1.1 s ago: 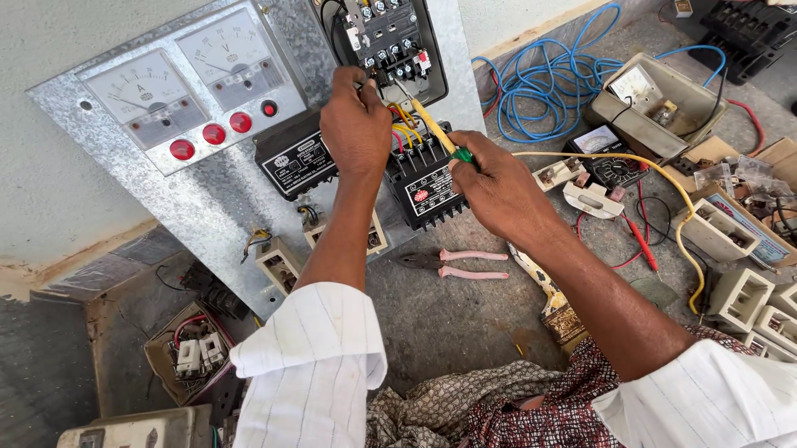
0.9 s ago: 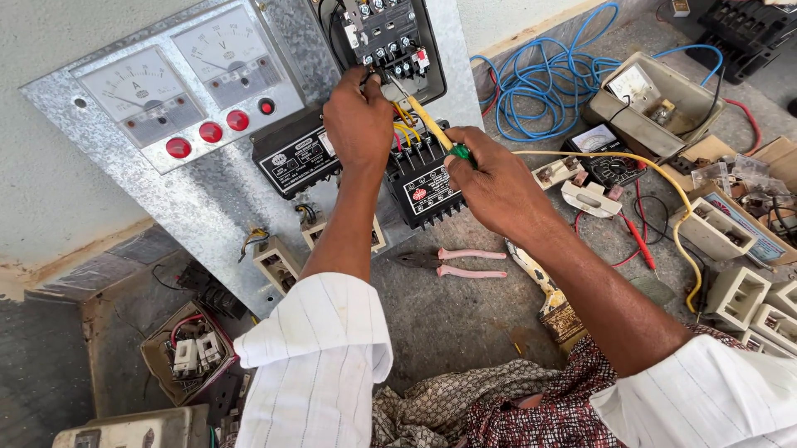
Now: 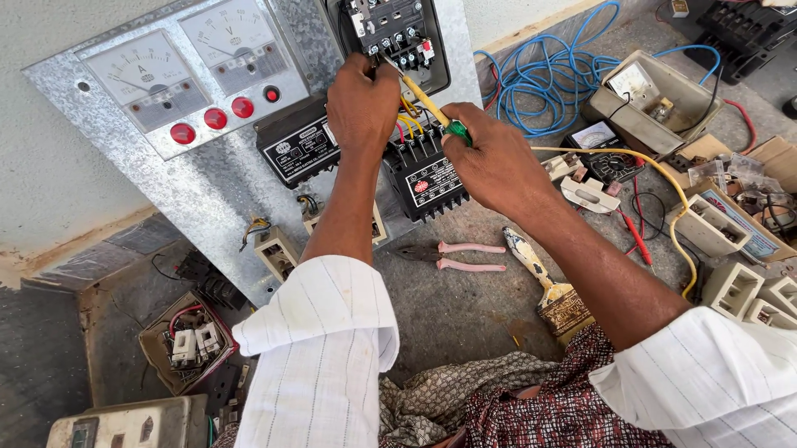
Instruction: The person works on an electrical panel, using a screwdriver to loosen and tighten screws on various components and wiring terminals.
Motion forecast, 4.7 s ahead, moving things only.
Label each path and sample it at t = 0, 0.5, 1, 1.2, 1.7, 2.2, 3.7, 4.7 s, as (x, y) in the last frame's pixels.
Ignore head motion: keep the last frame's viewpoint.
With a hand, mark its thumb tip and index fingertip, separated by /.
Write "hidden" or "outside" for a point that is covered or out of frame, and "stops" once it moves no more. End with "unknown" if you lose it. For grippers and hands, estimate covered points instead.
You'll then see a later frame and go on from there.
screwdriver with green handle and yellow shaft: (438, 115) (445, 108) (446, 95) stops
left hand: (380, 70)/(379, 77) (380, 73)/(378, 69) (382, 73)/(380, 71) (380, 73)/(376, 69) (377, 76)/(378, 69) (379, 68)/(378, 65) (371, 63)/(384, 70) (367, 55)/(374, 56)
right hand: (449, 141)/(450, 114) (460, 131)/(473, 110) (465, 121)/(471, 92) stops

